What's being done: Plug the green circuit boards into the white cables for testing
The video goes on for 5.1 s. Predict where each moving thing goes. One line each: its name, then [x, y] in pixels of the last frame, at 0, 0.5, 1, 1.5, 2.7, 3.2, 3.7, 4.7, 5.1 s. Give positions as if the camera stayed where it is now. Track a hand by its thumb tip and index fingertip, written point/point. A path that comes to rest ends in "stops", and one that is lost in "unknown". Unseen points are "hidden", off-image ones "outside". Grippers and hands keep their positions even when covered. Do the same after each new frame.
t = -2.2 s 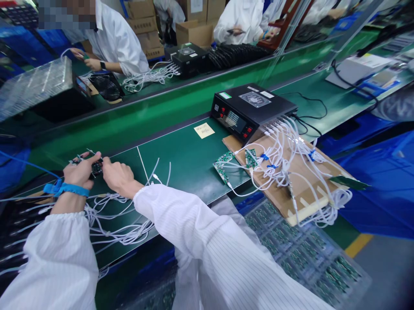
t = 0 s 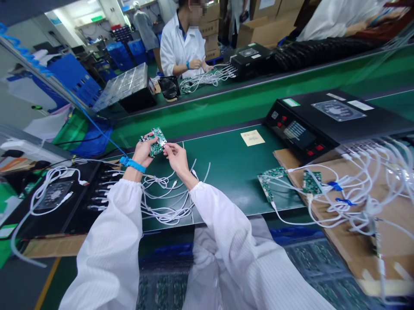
bunch of green circuit boards: [154, 142] [153, 142] [156, 144] [156, 145] [161, 142] [163, 144] [165, 145] [164, 144] [160, 147]
white cable: [172, 172] [171, 173] [172, 174] [174, 172] [176, 163] [176, 165] [175, 167] [170, 166] [178, 172]
left hand: [158, 138]/[154, 132] [160, 140]/[151, 134] [163, 141]/[155, 138] [163, 143]/[155, 140] [168, 141]/[160, 136] [173, 146]/[168, 139] [173, 147]/[172, 138] [170, 147]/[168, 135] [165, 153]/[161, 140]
right hand: [165, 145]/[163, 145] [165, 146]/[164, 146] [168, 147]/[166, 148] [166, 148]/[166, 149] [194, 164]/[195, 159] [172, 141]/[170, 141] [171, 140]/[169, 139] [168, 134]/[167, 135] [163, 137]/[162, 135]

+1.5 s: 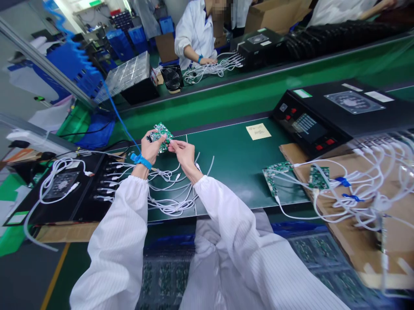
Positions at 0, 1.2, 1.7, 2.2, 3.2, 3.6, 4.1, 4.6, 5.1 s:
bunch of green circuit boards: [159, 138] [164, 134] [167, 137] [169, 138] [167, 136] [163, 140] [154, 163] [171, 175] [175, 179]
white cable: [177, 165] [179, 156] [179, 158] [179, 160] [174, 159] [181, 165] [182, 159] stops
left hand: [167, 136]/[158, 132] [172, 133]/[164, 129] [177, 139]/[172, 132] [177, 140]/[175, 130] [174, 140]/[172, 127] [169, 146]/[165, 132] [157, 148]/[161, 151] [181, 182]/[178, 174] [177, 185]/[181, 179]
right hand: [170, 141]/[170, 142] [198, 158]/[198, 152] [176, 134]/[174, 134] [175, 132]/[172, 131] [172, 127]/[170, 127] [166, 129]/[165, 127] [161, 136]/[162, 131] [202, 175]/[201, 172] [194, 168]/[193, 166]

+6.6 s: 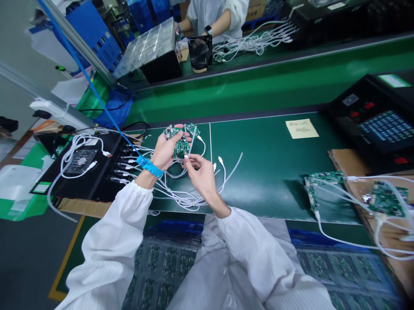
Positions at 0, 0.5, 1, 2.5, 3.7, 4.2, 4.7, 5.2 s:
bunch of green circuit boards: [178, 142] [177, 142] [177, 142] [177, 136] [185, 141] [181, 144] [186, 147] [186, 148]
left hand: [184, 132]/[183, 126] [183, 131]/[180, 125] [183, 132]/[180, 128] [187, 132]/[180, 131] [200, 143]/[198, 135] [195, 145]/[191, 138] [199, 145]/[193, 140] [199, 145]/[196, 141]
right hand: [184, 158]/[183, 158] [184, 158]/[182, 159] [183, 159]/[181, 158] [187, 156]/[185, 159] [199, 140]/[199, 131] [198, 145]/[195, 138] [203, 147]/[200, 144] [204, 146]/[202, 144]

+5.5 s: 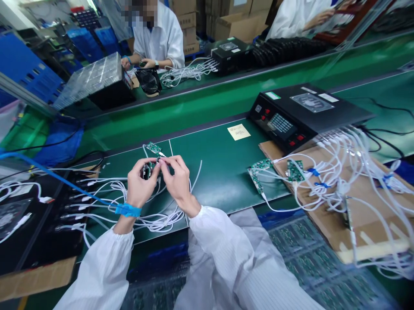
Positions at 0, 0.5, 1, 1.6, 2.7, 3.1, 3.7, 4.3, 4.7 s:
bunch of green circuit boards: [148, 171] [150, 167] [154, 167] [159, 167] [167, 177] stops
green circuit board: [255, 181] [255, 181] [255, 181] [255, 181] [248, 171] [272, 172] [262, 175] [257, 181] [261, 180]
white cable: [278, 210] [278, 210] [278, 210] [278, 210] [273, 205] [285, 206] [280, 206] [266, 190] [260, 189]
left hand: [160, 164]/[158, 161] [162, 162]/[160, 158] [165, 162]/[163, 157] [167, 170]/[163, 153] [259, 169]/[262, 166] [280, 170]/[286, 168] [260, 168]/[266, 166] [246, 164]/[250, 167] [246, 156]/[250, 160]
right hand: [161, 162]/[159, 160] [160, 160]/[160, 157] [165, 159]/[162, 158] [163, 154]/[161, 156] [259, 168]/[258, 169] [278, 172]/[277, 181] [284, 180]/[279, 189] [271, 191]/[273, 199] [265, 187]/[263, 188]

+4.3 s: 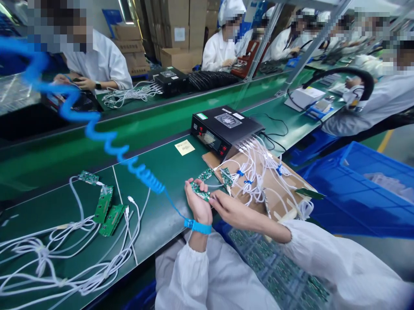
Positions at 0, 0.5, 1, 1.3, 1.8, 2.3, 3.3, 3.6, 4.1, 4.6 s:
green circuit board: [201, 192] [204, 190] [198, 185] [196, 182] [199, 180] [190, 177] [190, 167] [190, 166] [196, 158] [196, 157]
green circuit board: [206, 174] [206, 174] [206, 174] [206, 174] [203, 173] [201, 173] [202, 165] [201, 162] [203, 158] [202, 158]
white cable: [212, 197] [209, 196] [208, 200] [221, 216] stops
white cable: [224, 164] [224, 164] [224, 164] [224, 164] [224, 165] [217, 164] [213, 162] [211, 163] [212, 160] [210, 159]
right hand: [210, 199]/[212, 207] [207, 196]/[206, 198] [203, 204]/[200, 191] [204, 191]/[207, 187] [205, 185]/[204, 185] [213, 171]/[212, 173] [214, 164]/[211, 165] [214, 164]/[210, 165] [208, 162]/[209, 163] [209, 163]/[208, 162]

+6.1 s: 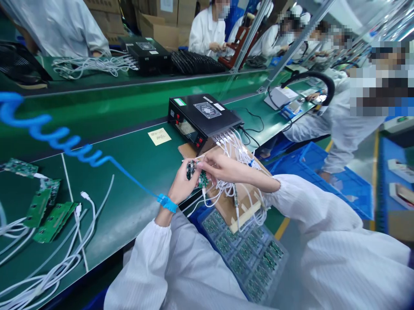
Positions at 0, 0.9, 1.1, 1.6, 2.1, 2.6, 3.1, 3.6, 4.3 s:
green circuit board: [191, 171] [181, 169] [181, 169] [166, 167] [203, 177] [239, 180] [244, 183] [246, 186] [245, 181]
green circuit board: [202, 179] [197, 179] [195, 174] [179, 167] hidden hidden hidden hidden hidden
green circuit board: [235, 198] [235, 198] [235, 198] [235, 198] [240, 195] [251, 190] [252, 188] [250, 189] hidden
white cable: [204, 195] [206, 190] [203, 182] [192, 176] [194, 182] [195, 188] stops
left hand: [206, 167]/[200, 164] [191, 161]/[185, 160] [190, 161]/[186, 158] [173, 154]/[169, 160] [210, 158]/[206, 161] [255, 184]/[248, 177] [253, 187]/[251, 182] [254, 188]/[252, 181] [249, 186]/[250, 180]
right hand: [197, 164]/[203, 170] [200, 189]/[201, 191] [199, 182]/[199, 184] [190, 180]/[192, 175] [233, 183]/[232, 174] [253, 175]/[253, 187] [253, 183]/[251, 194] [254, 186]/[252, 197] [255, 187]/[252, 195]

